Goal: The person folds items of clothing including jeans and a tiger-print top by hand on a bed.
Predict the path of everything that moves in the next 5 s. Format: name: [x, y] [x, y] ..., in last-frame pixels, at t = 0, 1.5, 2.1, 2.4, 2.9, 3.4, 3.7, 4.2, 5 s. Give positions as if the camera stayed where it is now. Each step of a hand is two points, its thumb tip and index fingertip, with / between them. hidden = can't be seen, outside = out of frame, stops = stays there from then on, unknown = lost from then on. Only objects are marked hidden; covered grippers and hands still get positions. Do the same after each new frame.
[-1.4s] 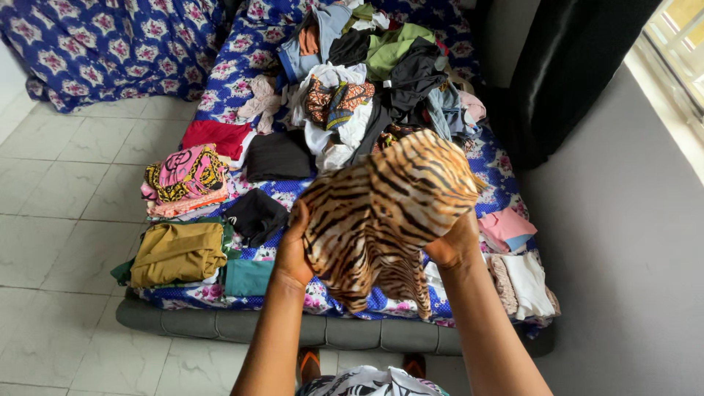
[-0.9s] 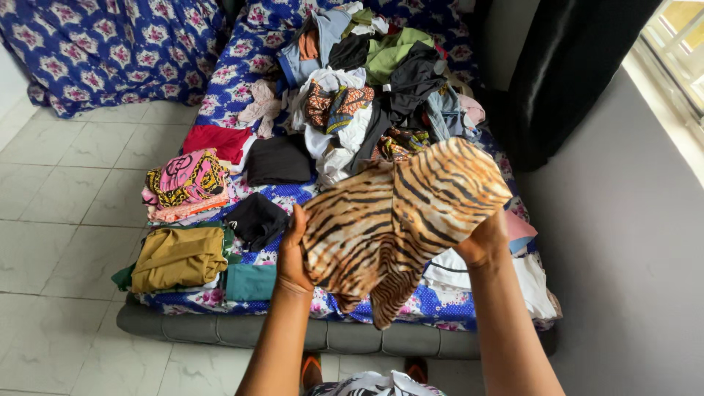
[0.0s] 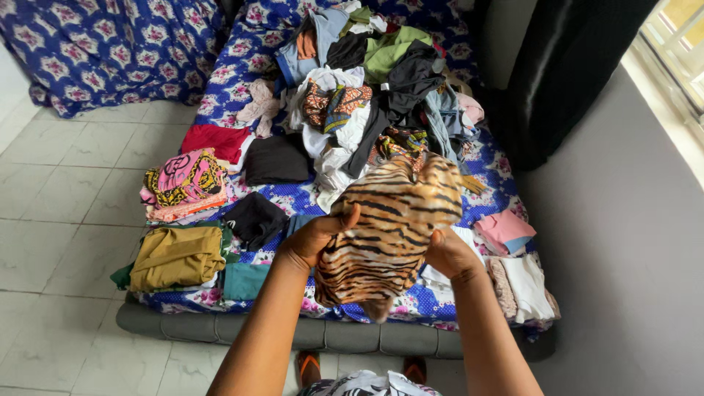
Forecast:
tiger-print top: [385, 229] [394, 254] [384, 247] [391, 233] [415, 215] [389, 223] [389, 216] [376, 189] [368, 205]
left hand: [353, 208]/[382, 212] [371, 229]/[352, 182] [363, 227]/[368, 211] [366, 200]/[383, 175] [360, 218]/[372, 234] [345, 216]/[341, 212] [330, 214]/[361, 205] [319, 192]/[346, 177] [299, 215]/[325, 192]
right hand: [439, 236]/[402, 215] [416, 220]/[413, 199] [413, 253]/[408, 221] [433, 247]/[414, 224] [456, 224]/[433, 208] [443, 217]/[414, 207] [443, 210]/[415, 200] [465, 210]/[424, 206] [430, 216]/[391, 208]

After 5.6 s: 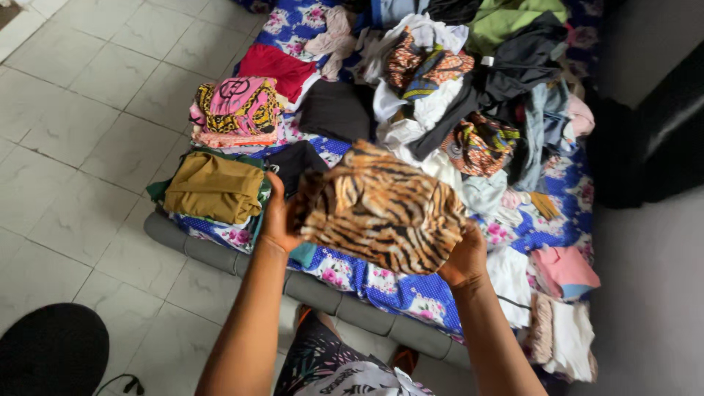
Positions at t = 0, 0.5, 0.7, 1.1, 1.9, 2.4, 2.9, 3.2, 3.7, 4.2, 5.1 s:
tiger-print top: [380, 211] [374, 211] [363, 184] [322, 139] [282, 163] stops
black long-sleeved top: [517, 68] [517, 68] [517, 68] [517, 68] [517, 68] [517, 68] [536, 11] [518, 98] [493, 165] [516, 221] [513, 345]
left hand: [265, 177]/[320, 176] [359, 191]/[356, 180] [355, 154]/[351, 146] [337, 144]/[329, 124] [334, 165]/[337, 171] [353, 183]/[361, 189] [366, 193]/[373, 197] [446, 185]/[448, 178] [420, 223]/[417, 230] [451, 169]/[472, 172] [474, 265]/[466, 256]
right hand: [462, 223]/[432, 206] [414, 222]/[403, 215] [392, 205]/[383, 199] [359, 190]/[376, 176] [356, 179]/[353, 176] [392, 168]/[389, 164] [438, 144]/[429, 141] [459, 243]/[441, 247] [460, 197]/[453, 187] [536, 251]/[537, 238] [486, 263]/[487, 245]

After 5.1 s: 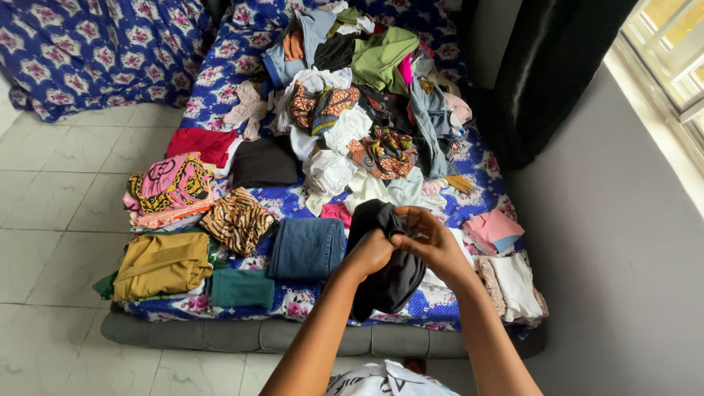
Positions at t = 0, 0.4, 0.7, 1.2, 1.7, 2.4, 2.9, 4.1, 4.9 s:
black long-sleeved top: [391, 262] [396, 246] [394, 238] [398, 221] [401, 221] [413, 232] [413, 247] [402, 251] [393, 260]
left hand: [406, 243]/[401, 240] [382, 208]/[384, 209] [387, 211]/[392, 210] [396, 211]/[390, 210] [436, 254]/[448, 240] [403, 205]/[401, 188] [412, 234]/[419, 236] [381, 236]/[387, 215] [378, 209]/[389, 212]
right hand: [407, 234]/[404, 221] [423, 214]/[413, 213] [431, 192]/[421, 194] [397, 221]/[391, 221] [401, 195]/[387, 187] [407, 194]/[402, 167] [411, 202]/[401, 182] [426, 221]/[421, 206] [397, 243]/[402, 208]

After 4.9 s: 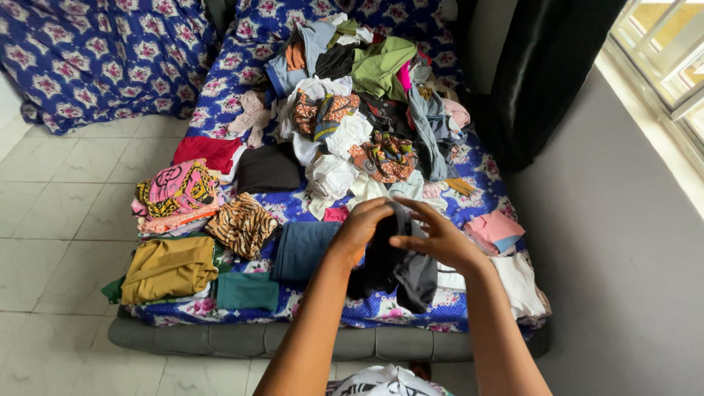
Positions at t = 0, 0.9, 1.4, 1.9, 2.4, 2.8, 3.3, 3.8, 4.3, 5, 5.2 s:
black long-sleeved top: [398, 259] [382, 259] [400, 232] [411, 257] [415, 250] [360, 248] [352, 241] [389, 229] [377, 227] [394, 245] [371, 247]
left hand: [383, 207]/[393, 210] [385, 206]/[392, 212] [451, 269]/[442, 269] [397, 247]/[400, 234] [408, 240]/[413, 226] [284, 233]/[284, 237] [340, 199]/[350, 196] [393, 244]/[376, 221] [330, 188]/[356, 186] [376, 235]/[388, 223] [345, 212]/[358, 206]
right hand: [402, 239]/[406, 206] [416, 229]/[408, 221] [389, 217]/[380, 216] [384, 232]/[376, 233] [407, 203]/[398, 201] [462, 194]/[452, 193] [385, 248]/[387, 227] [415, 191]/[404, 193] [413, 216]/[407, 207] [359, 237]/[352, 239] [379, 236]/[370, 242]

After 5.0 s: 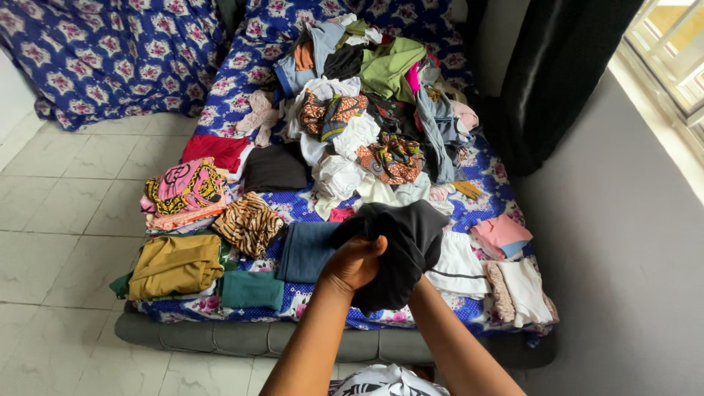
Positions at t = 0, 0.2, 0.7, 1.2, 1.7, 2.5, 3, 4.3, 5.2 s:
black long-sleeved top: [398, 247] [375, 249] [403, 243] [382, 253] [362, 217] [369, 214] [379, 216] [390, 229] [405, 215]
left hand: [381, 237]/[393, 226] [349, 213]/[363, 207] [307, 214]/[311, 221] [337, 213]/[347, 220] [327, 180]/[319, 157] [319, 192]/[314, 187] [301, 155]/[303, 144] [310, 230]/[322, 235] [375, 205]/[362, 157]
right hand: [363, 238]/[356, 240] [384, 237]/[374, 243] [515, 196]/[515, 177] [460, 202]/[463, 175] [384, 204]/[382, 187] [484, 188]/[476, 185] [478, 165]/[489, 140] [376, 185]/[377, 176] [430, 202]/[434, 196]

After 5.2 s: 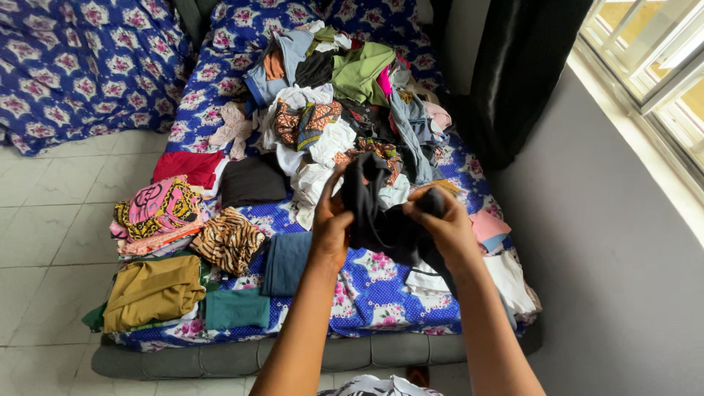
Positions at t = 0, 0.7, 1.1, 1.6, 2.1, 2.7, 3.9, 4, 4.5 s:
black long-sleeved top: [387, 222] [365, 238] [378, 254] [370, 242] [385, 236] [363, 235] [363, 242] [361, 237] [347, 232]
left hand: [356, 214]/[340, 166] [296, 200]/[335, 200] [350, 218]/[363, 215] [288, 188]/[298, 170] [390, 204]/[378, 182] [269, 162]/[274, 152] [275, 164]/[279, 152] [275, 165]/[279, 152] [284, 167]/[288, 154]
right hand: [410, 207]/[414, 201] [391, 204]/[392, 199] [395, 211]/[394, 203] [410, 199]/[402, 203] [410, 164]/[378, 149] [481, 188]/[478, 155] [476, 189]/[473, 176] [479, 187]/[471, 167] [492, 199]/[488, 182]

